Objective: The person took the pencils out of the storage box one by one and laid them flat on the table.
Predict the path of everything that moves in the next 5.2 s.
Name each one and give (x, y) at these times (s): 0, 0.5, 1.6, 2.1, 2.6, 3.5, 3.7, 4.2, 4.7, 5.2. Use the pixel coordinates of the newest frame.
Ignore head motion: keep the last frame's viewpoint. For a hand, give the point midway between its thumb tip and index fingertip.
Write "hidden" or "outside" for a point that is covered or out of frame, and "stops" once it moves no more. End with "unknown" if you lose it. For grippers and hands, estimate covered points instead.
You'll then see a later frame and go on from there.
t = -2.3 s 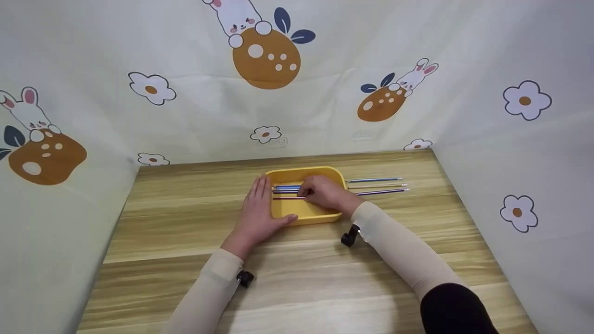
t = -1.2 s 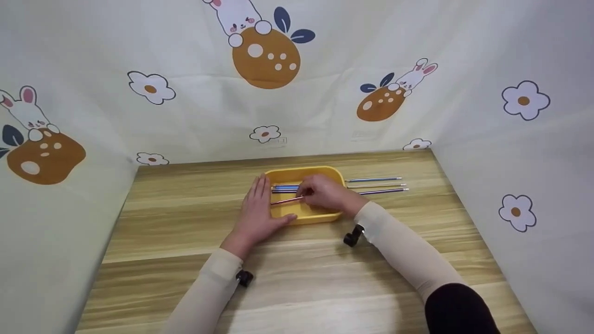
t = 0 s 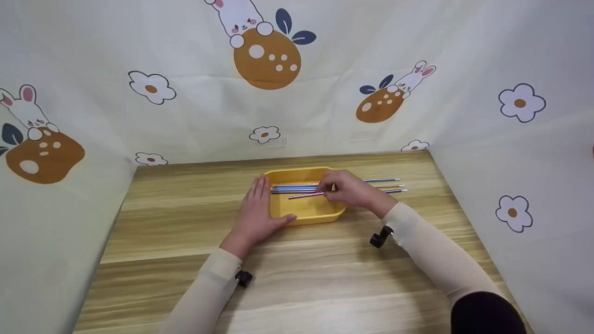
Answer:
red striped pencil: (316, 195) (333, 195) (366, 196) (377, 194) (383, 195) (382, 197) stops
right hand: (317, 197) (330, 198) (365, 199) (374, 197) (380, 197) (377, 201) (376, 201) (374, 201) (373, 201) (370, 198)

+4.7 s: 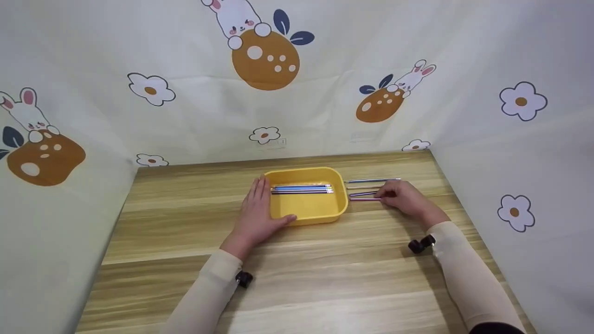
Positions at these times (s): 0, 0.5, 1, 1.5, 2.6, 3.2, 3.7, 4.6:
right hand: (374, 201) (371, 197) (346, 190) (316, 190) (296, 198) stops

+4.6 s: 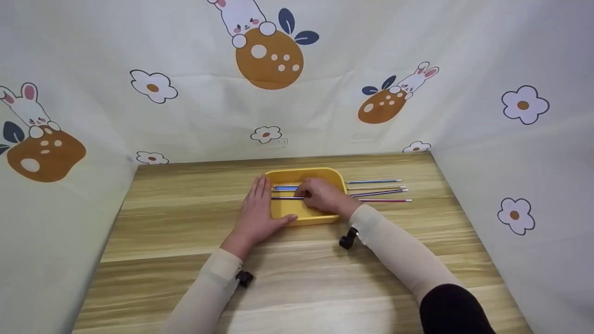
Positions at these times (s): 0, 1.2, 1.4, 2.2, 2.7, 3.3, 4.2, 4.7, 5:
dark blue striped pencil: (301, 199) (306, 198) (306, 198) (322, 195) (337, 193) (355, 193) (379, 196) (380, 197) (381, 202)
right hand: (297, 202) (305, 200) (306, 202) (324, 197) (337, 197) (357, 195) (380, 196) (382, 199) (381, 203)

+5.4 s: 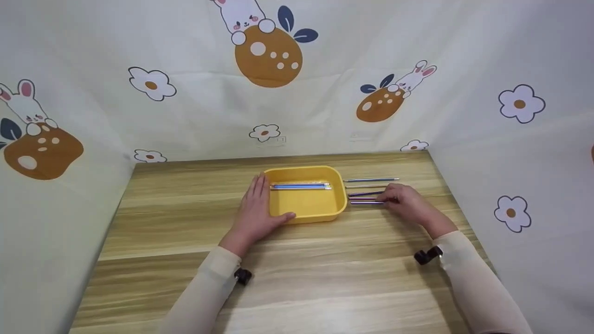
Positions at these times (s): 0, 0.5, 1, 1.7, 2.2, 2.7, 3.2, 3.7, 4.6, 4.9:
right hand: (377, 205) (375, 207) (375, 209) (365, 200) (325, 188) (303, 192) (298, 192) (299, 194) (300, 198) (300, 199)

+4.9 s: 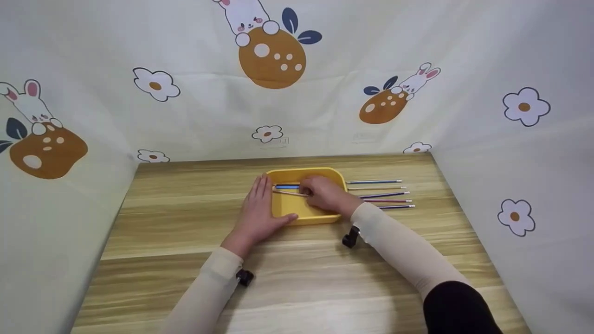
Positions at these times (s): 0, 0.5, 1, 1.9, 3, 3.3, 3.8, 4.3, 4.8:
yellow striped pencil: (302, 195) (301, 196) (303, 194) (328, 191) (364, 196) (375, 196) (387, 202) (388, 207) (387, 212)
right hand: (302, 200) (301, 200) (306, 197) (332, 193) (367, 200) (376, 201) (389, 205) (390, 210) (388, 215)

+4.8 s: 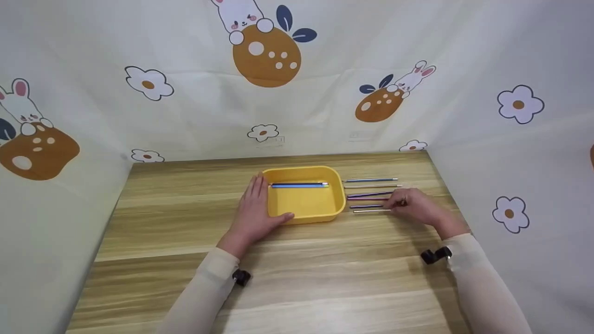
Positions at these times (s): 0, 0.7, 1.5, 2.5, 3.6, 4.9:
right hand: (384, 213) (381, 214) (379, 214) (357, 191) (299, 190) (296, 194)

